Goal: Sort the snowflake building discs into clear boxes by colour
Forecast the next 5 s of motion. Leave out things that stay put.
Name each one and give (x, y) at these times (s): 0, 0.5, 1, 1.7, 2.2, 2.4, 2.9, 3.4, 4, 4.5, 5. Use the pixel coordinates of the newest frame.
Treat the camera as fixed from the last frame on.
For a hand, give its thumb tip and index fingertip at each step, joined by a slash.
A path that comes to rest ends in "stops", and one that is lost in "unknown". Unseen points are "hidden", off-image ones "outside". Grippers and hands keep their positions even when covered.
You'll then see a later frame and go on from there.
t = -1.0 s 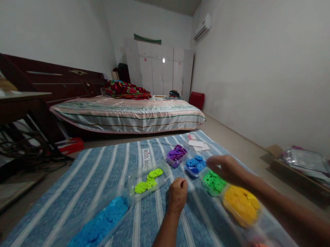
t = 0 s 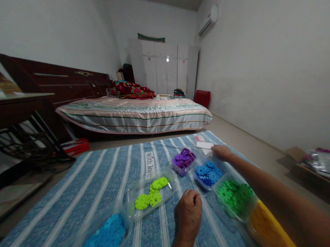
clear lid with red and white label: (208, 152) (208, 152) (208, 152) (207, 143) (188, 167) (188, 168) (195, 171) (195, 170) (186, 155) stops
left hand: (195, 197)/(200, 201) (195, 196)/(200, 202) (196, 197)/(200, 202) (196, 196)/(201, 201) (189, 184)/(194, 183) (193, 186)/(193, 185) (194, 187)/(195, 186) (192, 184)/(194, 183) (193, 184)/(193, 184) (196, 186)/(195, 185) (196, 186)/(196, 185)
right hand: (214, 152)/(213, 153) (215, 153)/(215, 153) (215, 153)/(215, 155) (212, 144)/(214, 147) (207, 165)/(206, 168) (206, 166)/(208, 170) (191, 145)/(193, 144) (194, 150)/(198, 149) (196, 143)/(200, 144) (197, 147)/(200, 149) (200, 150)/(199, 152)

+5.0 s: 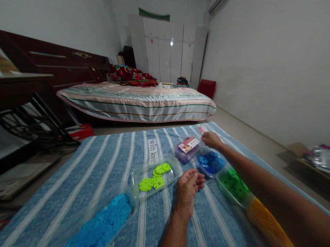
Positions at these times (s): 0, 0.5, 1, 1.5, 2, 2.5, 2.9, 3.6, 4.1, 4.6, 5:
clear lid with red and white label: (213, 140) (213, 140) (212, 140) (212, 141) (218, 140) (232, 127) (209, 159) (213, 160) (220, 162) (211, 160) (208, 160)
clear lid with brown and white label: (213, 140) (213, 140) (212, 140) (212, 141) (218, 140) (232, 127) (209, 159) (213, 160) (220, 162) (211, 160) (208, 159)
right hand: (202, 139)/(201, 141) (210, 133)/(209, 135) (217, 146)/(210, 138) (220, 146)/(217, 146) (230, 145)/(228, 146) (239, 141)/(241, 142) (222, 169)/(227, 172) (229, 149)/(228, 150) (236, 162)/(234, 152) (221, 162)/(221, 161) (215, 161)/(215, 162)

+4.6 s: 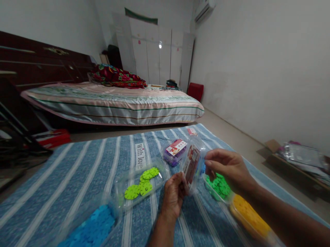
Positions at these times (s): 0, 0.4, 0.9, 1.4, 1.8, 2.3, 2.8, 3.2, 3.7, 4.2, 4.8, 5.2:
clear lid with red and white label: (192, 164) (192, 163) (193, 162) (195, 160) (200, 159) stops
clear lid with brown and white label: (191, 164) (190, 163) (190, 162) (191, 160) (192, 159) (183, 157) (194, 160) (217, 166) (223, 175) stops
left hand: (185, 173)/(184, 177) (185, 173)/(183, 180) (185, 173)/(182, 179) (185, 172)/(183, 176) (183, 172)/(181, 174) (178, 171)/(177, 173) (183, 171)/(181, 174) (202, 179)/(202, 182) (210, 186)/(209, 188) (207, 186)/(207, 188) (204, 187)/(204, 190) (204, 187)/(204, 189)
right hand: (205, 164)/(206, 163) (199, 163)/(200, 165) (196, 166)/(199, 166) (199, 164)/(203, 161) (208, 157)/(207, 140) (214, 154)/(215, 145) (217, 147)/(216, 146) (227, 153)/(225, 148) (231, 162)/(231, 161) (206, 139)/(206, 137) (192, 138)/(186, 136) (197, 139)/(195, 138)

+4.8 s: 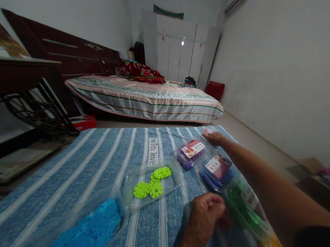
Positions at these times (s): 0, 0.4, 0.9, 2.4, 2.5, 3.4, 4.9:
clear lid with pink label: (209, 132) (209, 132) (209, 132) (213, 133) (214, 134) (231, 136) outside
left hand: (227, 205)/(225, 206) (227, 204)/(225, 205) (227, 202)/(225, 205) (227, 203)/(226, 205) (227, 203)/(226, 205) (227, 201)/(225, 201) (237, 207)/(232, 202)
right hand: (210, 140)/(203, 136) (216, 141)/(212, 140) (211, 144)/(215, 144) (210, 141)/(211, 141) unknown

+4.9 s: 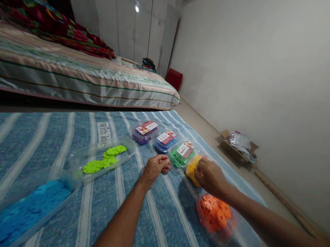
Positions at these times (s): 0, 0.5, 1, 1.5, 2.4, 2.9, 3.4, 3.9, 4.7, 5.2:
clear lid with pink label: (202, 162) (208, 161) (226, 179) (229, 183) (235, 193) (233, 198) (226, 207) (232, 211) (225, 216) (225, 216)
clear box of orange discs: (215, 214) (215, 214) (215, 214) (215, 214) (215, 209) (216, 216) (219, 220) (227, 218) (219, 220) (219, 220)
left hand: (171, 160)/(170, 160) (186, 172)/(186, 173) (191, 176)/(191, 169) (199, 189)/(198, 174) (209, 179)/(206, 179) (213, 213)/(208, 215) (221, 213)/(212, 215) (219, 215)/(212, 221) (215, 218)/(212, 222) (193, 186)/(190, 194)
right hand: (198, 170)/(199, 175) (213, 157)/(213, 163) (235, 170)/(235, 177) (242, 176)/(242, 183) (258, 187)/(258, 195) (258, 193)/(257, 202) (248, 208)/(248, 218) (215, 226)/(215, 232) (209, 171)/(208, 170) (194, 147)/(195, 147)

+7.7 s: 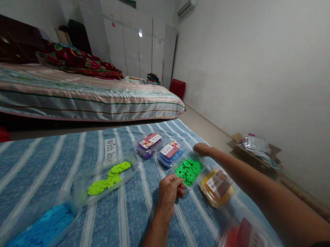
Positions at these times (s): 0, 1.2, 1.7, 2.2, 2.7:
plain clear lid: hidden (214, 141) (191, 168) stops
left hand: (183, 178)/(182, 182) (181, 171)/(181, 181) stops
right hand: (193, 154)/(193, 151) (219, 142)/(220, 142) (206, 156)/(207, 156) (204, 158)/(205, 159) (225, 157)/(226, 159)

